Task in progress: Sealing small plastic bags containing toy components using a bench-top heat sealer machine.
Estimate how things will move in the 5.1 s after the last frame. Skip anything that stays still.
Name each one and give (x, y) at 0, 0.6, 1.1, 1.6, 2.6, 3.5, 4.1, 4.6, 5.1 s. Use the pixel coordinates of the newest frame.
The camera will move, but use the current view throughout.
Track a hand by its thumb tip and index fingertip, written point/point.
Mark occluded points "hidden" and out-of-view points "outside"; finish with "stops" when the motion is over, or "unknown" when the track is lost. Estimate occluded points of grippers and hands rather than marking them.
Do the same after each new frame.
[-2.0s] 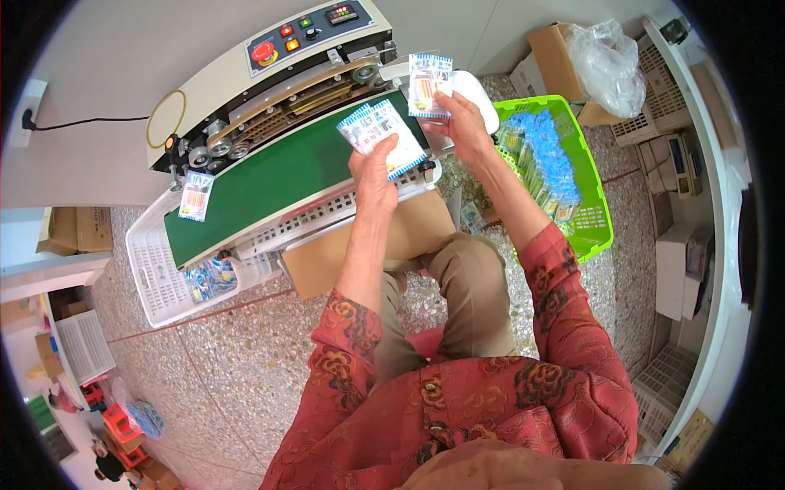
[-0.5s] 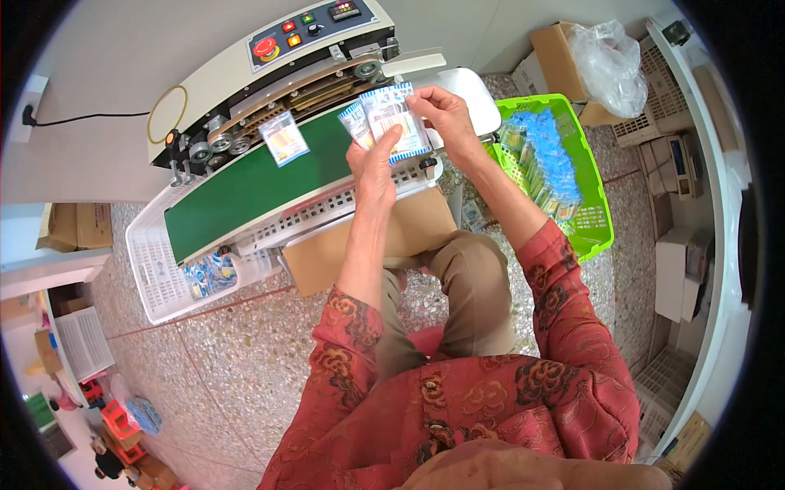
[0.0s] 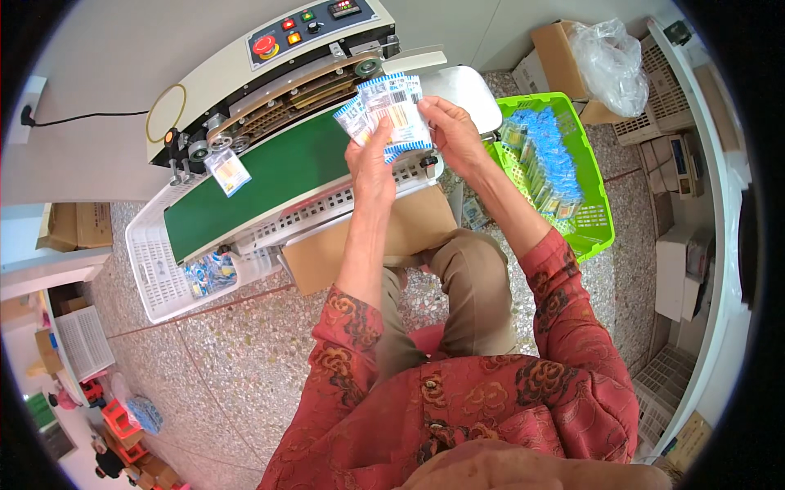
small blue-edged plastic bag: (399, 113) (418, 90) (394, 85) (320, 110) (320, 110) hidden hidden hidden hidden
small blue-edged plastic bag: hidden (366, 117) (367, 117) (373, 118) (379, 92) (251, 153) (251, 153) (251, 153) hidden
small blue-edged plastic bag: (359, 125) (336, 134) (330, 133) (334, 131) (366, 134) (385, 126) (406, 82) (356, 99) (353, 155)
left hand: (385, 121)/(381, 112) (366, 125)/(354, 118) (364, 126)/(350, 119) (370, 124)/(359, 117) (374, 122)/(383, 117) (377, 119)/(385, 120) (383, 122)/(383, 116) (378, 124)/(378, 118) (364, 125)/(360, 117)
right hand: (423, 103)/(413, 105) (422, 105)/(413, 104) (397, 92)/(393, 93) (393, 96)/(382, 98) (383, 93)/(380, 92) (399, 143)/(392, 139) (414, 93)/(411, 93) (367, 101)/(367, 103) (470, 163)/(463, 155)

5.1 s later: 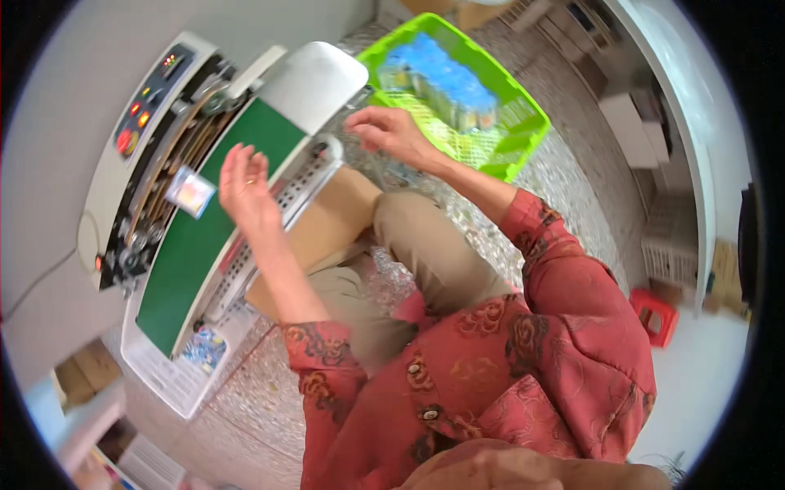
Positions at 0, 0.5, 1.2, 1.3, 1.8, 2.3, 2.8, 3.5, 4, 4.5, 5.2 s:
bunch of blue-edged plastic bags: hidden hidden (490, 118) (491, 118) (491, 121) (503, 131) (413, 134) (281, 134) (255, 144) (257, 139) (294, 133)
small blue-edged plastic bag: hidden hidden hidden hidden hidden hidden hidden hidden (260, 118) (282, 104) (269, 82)
left hand: (240, 153)/(236, 147) (267, 147)/(267, 138) (270, 155)/(271, 149) (271, 155)/(272, 148) (276, 153)/(278, 147) (299, 148)/(301, 141) (392, 145)/(376, 123) (294, 131)/(280, 119) (275, 133)/(258, 125) (275, 135)/(256, 127) (307, 138)/(295, 125)
right hand: (359, 129)/(350, 125) (501, 125)/(498, 112) (496, 111)/(489, 101) (497, 112)/(492, 103) (500, 118)/(493, 112) (501, 127)/(497, 124) (422, 134)/(407, 121) (296, 99)/(293, 99) (293, 97)/(293, 96) (302, 115)/(296, 111) (288, 88)/(287, 93)

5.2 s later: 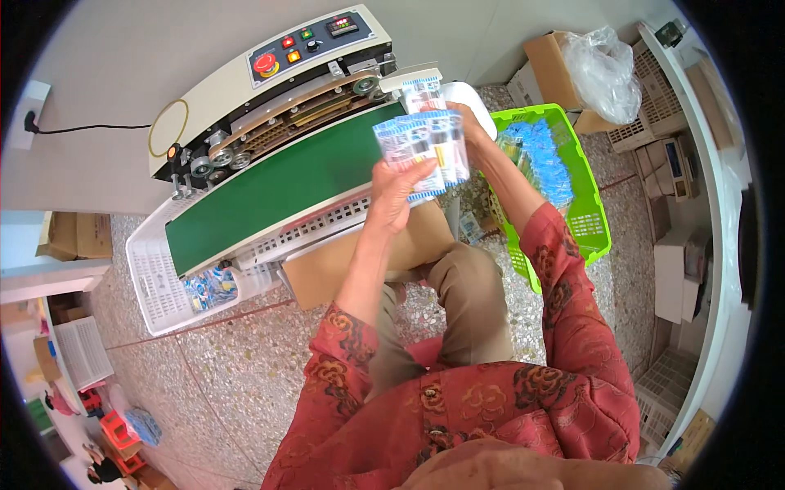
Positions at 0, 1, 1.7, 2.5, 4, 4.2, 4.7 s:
bunch of blue-edged plastic bags: (421, 152) (387, 141) (374, 143) (376, 141) (363, 147) (363, 146) (376, 144)
small blue-edged plastic bag: (423, 98) (319, 134) (319, 134) (319, 134) hidden hidden hidden
small blue-edged plastic bag: hidden (413, 129) (432, 101) (385, 96) (197, 206) stops
small blue-edged plastic bag: hidden hidden hidden hidden (401, 101) (381, 104) (308, 139)
left hand: (431, 163)/(423, 146) (402, 148)/(388, 132) (390, 146)/(377, 132) (390, 147)/(376, 133) (379, 145)/(363, 134) (379, 144)/(363, 133) (393, 146)/(380, 132)
right hand: (426, 110)/(421, 113) (425, 99)/(412, 103) (428, 113)/(422, 113) (383, 109)/(381, 114) (398, 103)/(395, 105) (376, 107)/(375, 109) (391, 124)/(387, 128)

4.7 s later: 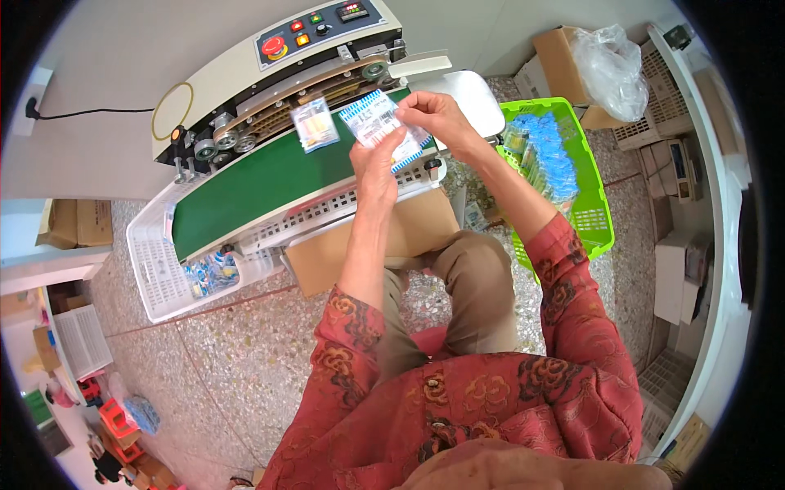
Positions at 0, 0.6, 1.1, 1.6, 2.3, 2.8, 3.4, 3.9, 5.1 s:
bunch of blue-edged plastic bags: (383, 130) (378, 131) (371, 131) (386, 128) (379, 129) (372, 129) (423, 82) (370, 99) (284, 161)
small blue-edged plastic bag: hidden (425, 82) (389, 89) (318, 120) (318, 120) (318, 120) hidden hidden hidden
small blue-edged plastic bag: hidden hidden hidden (403, 124) (407, 86) (352, 97) (352, 97) (352, 97) hidden
left hand: (400, 132)/(388, 118) (391, 127)/(386, 120) (379, 124)/(381, 116) (395, 128)/(385, 119) (389, 129)/(383, 121) (378, 124)/(377, 118) (384, 120)/(393, 118) (383, 124)/(386, 119) (390, 139)/(390, 132)
right hand: (399, 110)/(395, 114) (420, 92)/(415, 95) (389, 92)/(388, 97) (406, 108)/(403, 114) (403, 86)/(403, 85) (396, 92)/(399, 95) (423, 85)/(419, 88) (380, 99)/(384, 100) (557, 201)/(555, 189)

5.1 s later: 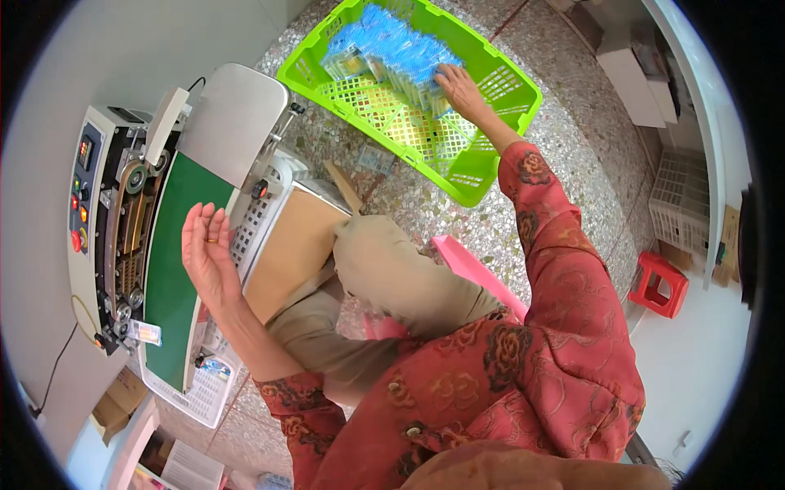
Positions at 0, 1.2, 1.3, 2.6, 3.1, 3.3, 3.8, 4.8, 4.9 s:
bunch of blue-edged plastic bags: (438, 93) (326, 175) (282, 201) (177, 214) (173, 223) (171, 224) (176, 219) (169, 226) (169, 228)
small blue-edged plastic bag: hidden hidden hidden (129, 225) (146, 190) (147, 193) (130, 387) stops
left hand: (194, 221)/(196, 205) (285, 200)/(274, 163) (293, 216)/(288, 173) (184, 212)/(182, 201) (176, 222)/(176, 208) (176, 224)/(175, 212) (181, 218)/(178, 208) (169, 223)/(173, 204) (175, 223)/(175, 205)
right hand: (447, 87)/(436, 75) (340, 162)/(307, 145) (299, 195)/(257, 181) (197, 144)/(198, 142) (187, 145)/(190, 145) (180, 155)/(184, 155) (175, 188)/(176, 181) (193, 176)/(191, 180) (193, 178)/(191, 184)

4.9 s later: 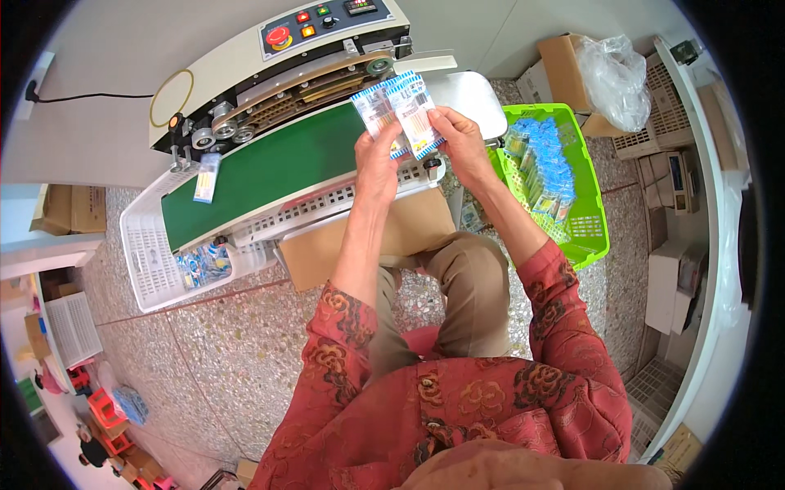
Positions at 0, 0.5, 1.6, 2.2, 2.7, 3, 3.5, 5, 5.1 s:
bunch of blue-edged plastic bags: (379, 119) (376, 120) (362, 115) (366, 122) (359, 124) (361, 122) (427, 85) (362, 136) (362, 136)
small blue-edged plastic bag: (416, 114) (417, 119) (391, 87) (292, 127) (292, 127) (292, 127) (292, 127) hidden hidden
small blue-edged plastic bag: hidden hidden (381, 110) (424, 87) (392, 86) (340, 96) (340, 96) hidden hidden
left hand: (397, 121)/(398, 112) (404, 126)/(398, 115) (371, 120)/(361, 112) (373, 118)/(374, 113) (366, 116)/(371, 112) (364, 116)/(369, 114) (382, 114)/(384, 110) (413, 148)/(416, 143) (413, 147)/(414, 142)
right hand: (432, 113)/(420, 114) (433, 123)/(421, 120) (389, 91)/(391, 85) (429, 86)/(426, 87) (397, 83)/(397, 84) (392, 91)/(391, 89) (431, 89)/(427, 90) (549, 199)/(553, 180) (547, 198)/(551, 180)

